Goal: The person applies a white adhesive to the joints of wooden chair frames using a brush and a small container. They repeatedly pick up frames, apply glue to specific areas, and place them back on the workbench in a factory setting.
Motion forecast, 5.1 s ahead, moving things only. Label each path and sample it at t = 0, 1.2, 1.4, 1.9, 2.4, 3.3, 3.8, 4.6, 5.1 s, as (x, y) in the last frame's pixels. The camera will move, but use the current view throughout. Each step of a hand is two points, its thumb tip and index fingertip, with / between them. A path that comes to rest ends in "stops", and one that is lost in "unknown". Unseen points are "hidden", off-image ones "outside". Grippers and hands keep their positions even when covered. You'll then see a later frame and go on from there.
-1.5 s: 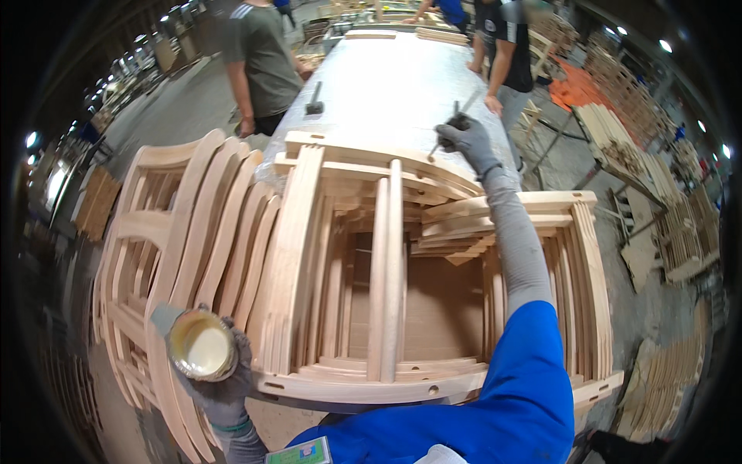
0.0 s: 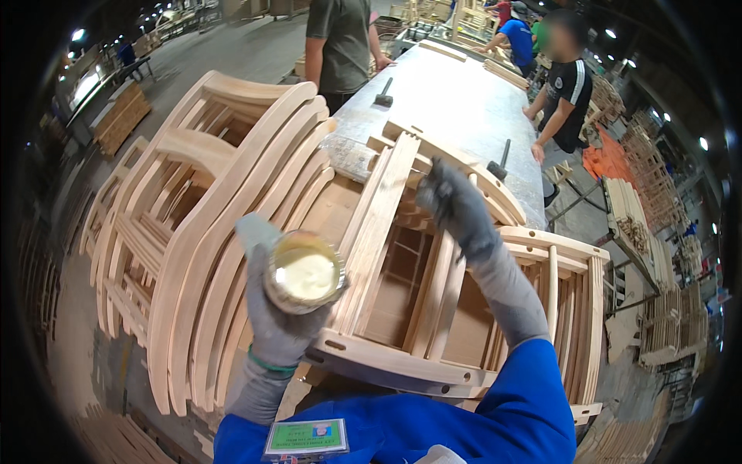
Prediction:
small cup of white glue: (304, 274) (253, 274) (246, 281) (258, 290) (303, 331) (249, 311) (242, 309) (233, 316) (213, 356)
thin wooden glue brush: (434, 186) (442, 95) (436, 96) (490, 181) (405, 370) (421, 355) (402, 353) (391, 346) (411, 357)
left hand: (255, 251)/(303, 233) (206, 269)/(244, 244) (202, 272)/(244, 244) (213, 285)/(243, 262) (262, 295)/(303, 285) (202, 291)/(243, 275) (192, 294)/(230, 276) (191, 299)/(228, 281) (180, 352)/(208, 324)
right hand: (445, 164)/(432, 167) (428, 95)/(437, 100) (423, 96)/(434, 99) (466, 179)/(458, 170) (373, 374)/(370, 359) (421, 346)/(423, 343) (386, 344)/(391, 340) (347, 341)/(370, 346) (382, 365)/(382, 353)

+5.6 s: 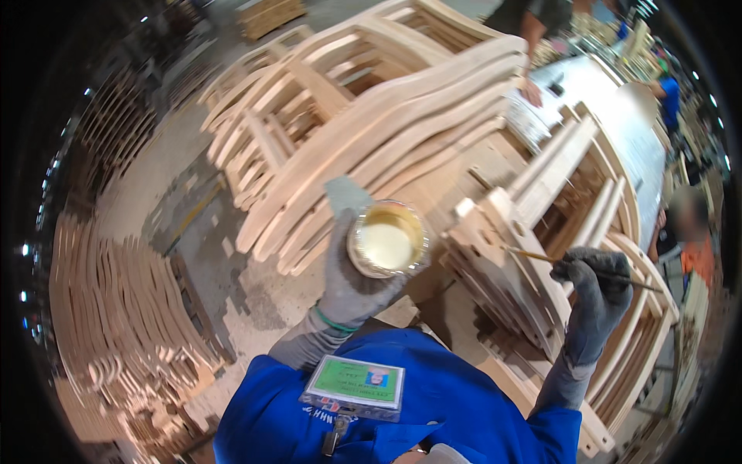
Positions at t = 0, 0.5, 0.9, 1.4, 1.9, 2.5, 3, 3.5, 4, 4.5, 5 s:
small cup of white glue: (387, 240) (243, 226) (198, 214) (210, 213) (190, 220) (196, 227) (190, 225) (189, 218) (198, 215) (192, 189) (201, 180)
thin wooden glue brush: (583, 268) (283, 217) (239, 191) (271, 178) (270, 179) (253, 182) (255, 181) (223, 185) (214, 181) (223, 147) (221, 154)
left hand: (370, 257)/(372, 209) (219, 226)/(237, 208) (194, 227)/(195, 200) (215, 228)/(201, 202) (181, 223)/(186, 210) (193, 233)/(190, 220) (190, 233)/(187, 216) (184, 227)/(187, 207) (202, 225)/(194, 204) (193, 191)/(192, 180) (202, 183)/(197, 173)
right hand: (576, 266)/(583, 254) (275, 229)/(278, 209) (234, 198)/(242, 188) (275, 166)/(274, 169) (261, 186)/(266, 182) (244, 188)/(254, 187) (247, 186)/(255, 185) (223, 197)/(222, 186) (213, 177)/(216, 173) (222, 146)/(223, 144) (225, 140)/(223, 145)

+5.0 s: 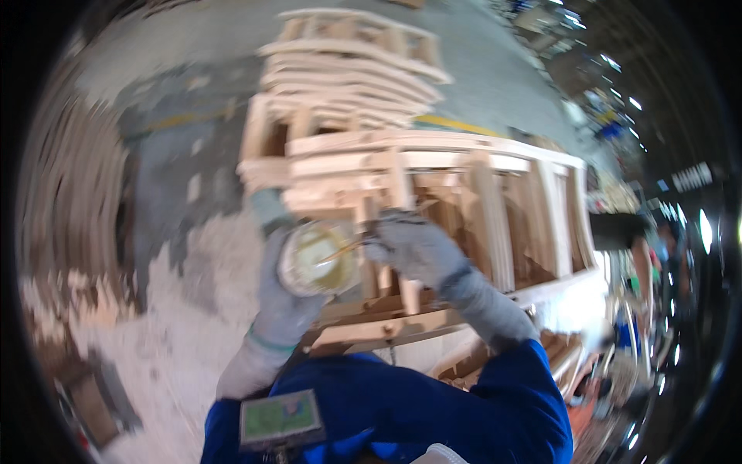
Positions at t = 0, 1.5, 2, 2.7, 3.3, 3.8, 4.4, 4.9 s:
small cup of white glue: (318, 259) (267, 264) (277, 263) (329, 263) (393, 236) (375, 229) (365, 233) (360, 236)
thin wooden glue brush: (369, 238) (374, 95) (396, 100) (432, 257) (503, 180) (514, 142) (503, 133) (508, 134)
left hand: (322, 272)/(307, 230) (292, 270)/(254, 242) (239, 260)/(265, 236) (280, 245)/(311, 228) (402, 239)/(392, 209) (341, 203)/(372, 196) (325, 207)/(359, 199) (313, 208)/(351, 201)
right hand: (392, 226)/(379, 223) (360, 107)/(373, 101) (380, 104)/(389, 101) (433, 259)/(430, 251) (522, 168)/(508, 164) (520, 128)/(516, 133) (491, 128)/(497, 129) (495, 133)/(499, 131)

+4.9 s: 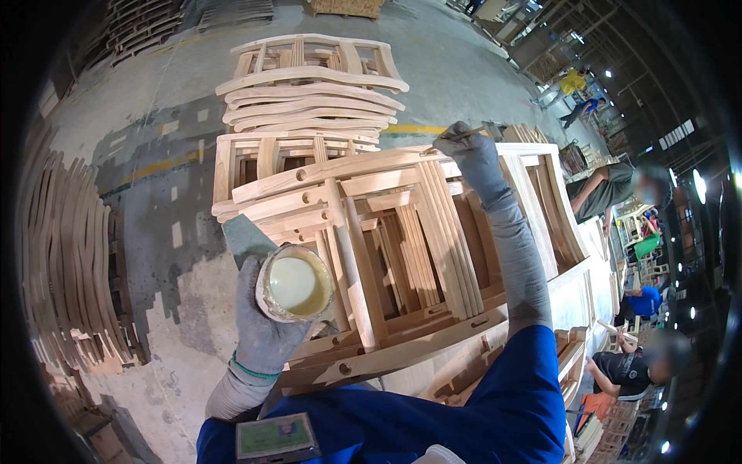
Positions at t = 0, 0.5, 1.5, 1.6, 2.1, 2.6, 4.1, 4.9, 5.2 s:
small cup of white glue: (294, 284) (295, 284) (365, 342) (377, 347) (371, 353) (348, 337) (313, 337) (360, 390) (438, 437)
thin wooden glue brush: (453, 139) (463, 140) (454, 342) (452, 344) (531, 311) (520, 297) (515, 290) (502, 437) outside
left hand: (244, 265)/(281, 250) (251, 264)/(283, 249) (368, 369)/(344, 309) (376, 374)/(356, 315) (371, 382)/(346, 315) (354, 365)/(319, 296) (320, 347)/(299, 303) (355, 381)/(388, 367) (436, 442)/(466, 416)
right hand: (437, 142)/(443, 138) (452, 145)/(455, 140) (482, 339)/(467, 336) (478, 339)/(462, 332) (546, 300)/(543, 298) (507, 300)/(507, 296) (506, 300)/(505, 293) (495, 437)/(502, 427) outside/(513, 463)

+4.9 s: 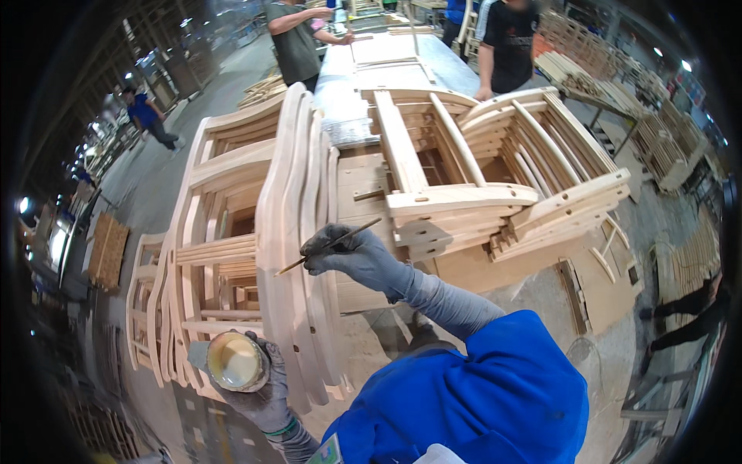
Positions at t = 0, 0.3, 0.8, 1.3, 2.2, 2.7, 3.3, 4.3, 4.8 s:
small cup of white glue: (236, 362) (266, 326) (457, 213) (500, 197) (500, 202) (504, 198) (479, 199) (472, 192) (469, 177)
thin wooden glue brush: (329, 246) (409, 219) (547, 155) (537, 163) (532, 177) (540, 176) (543, 167) (534, 169) (532, 153)
left hand: (213, 364)/(226, 339) (242, 336)/(263, 295) (418, 210)/(440, 191) (467, 186)/(490, 176) (472, 189)/(493, 183) (475, 187)/(498, 179) (450, 189)/(472, 180) (459, 183)/(456, 176) (437, 161)/(463, 156)
right hand: (316, 259)/(310, 249) (397, 229)/(396, 222) (541, 161)/(541, 152) (538, 162)/(535, 160) (538, 168)/(534, 171) (544, 173)/(541, 171) (538, 163)/(538, 166) (525, 175)/(527, 176) (524, 161)/(520, 152)

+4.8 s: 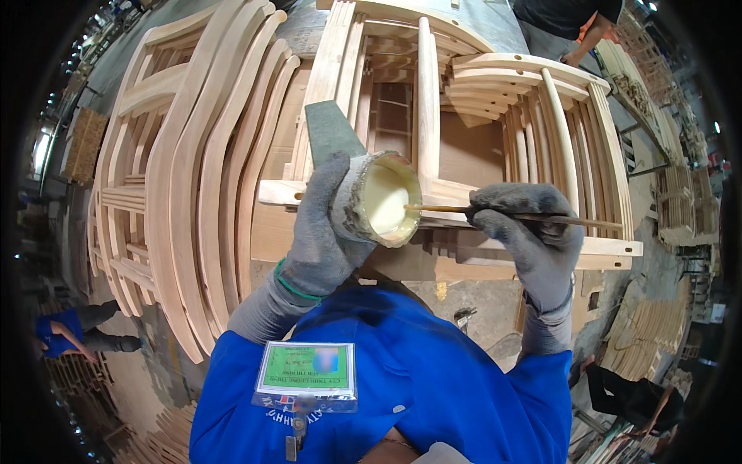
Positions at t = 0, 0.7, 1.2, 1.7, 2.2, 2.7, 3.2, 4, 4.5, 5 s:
small cup of white glue: (378, 201) (348, 134) (244, 96) (244, 104) (255, 100) (241, 100) (257, 141) (260, 162) (224, 160) (219, 169)
thin wooden glue brush: (516, 216) (425, 92) (498, 3) (481, 4) (488, 3) (494, 10) (370, 87) (346, 141) (387, 189) (354, 179)
left hand: (326, 160)/(389, 155) (299, 105)/(349, 98) (199, 91)/(244, 72) (206, 96)/(246, 80) (211, 95)/(253, 80) (191, 106)/(232, 81) (209, 138)/(248, 112) (219, 145)/(259, 127) (180, 158)/(219, 131) (177, 166)/(211, 139)
right hand: (488, 225)/(494, 197) (449, 72)/(434, 78) outside outside/(476, 6) outside/(479, 5) (487, 7)/(483, 5) (365, 100)/(367, 73) (368, 129)/(361, 127) (393, 179)/(395, 180) (333, 182)/(342, 177)

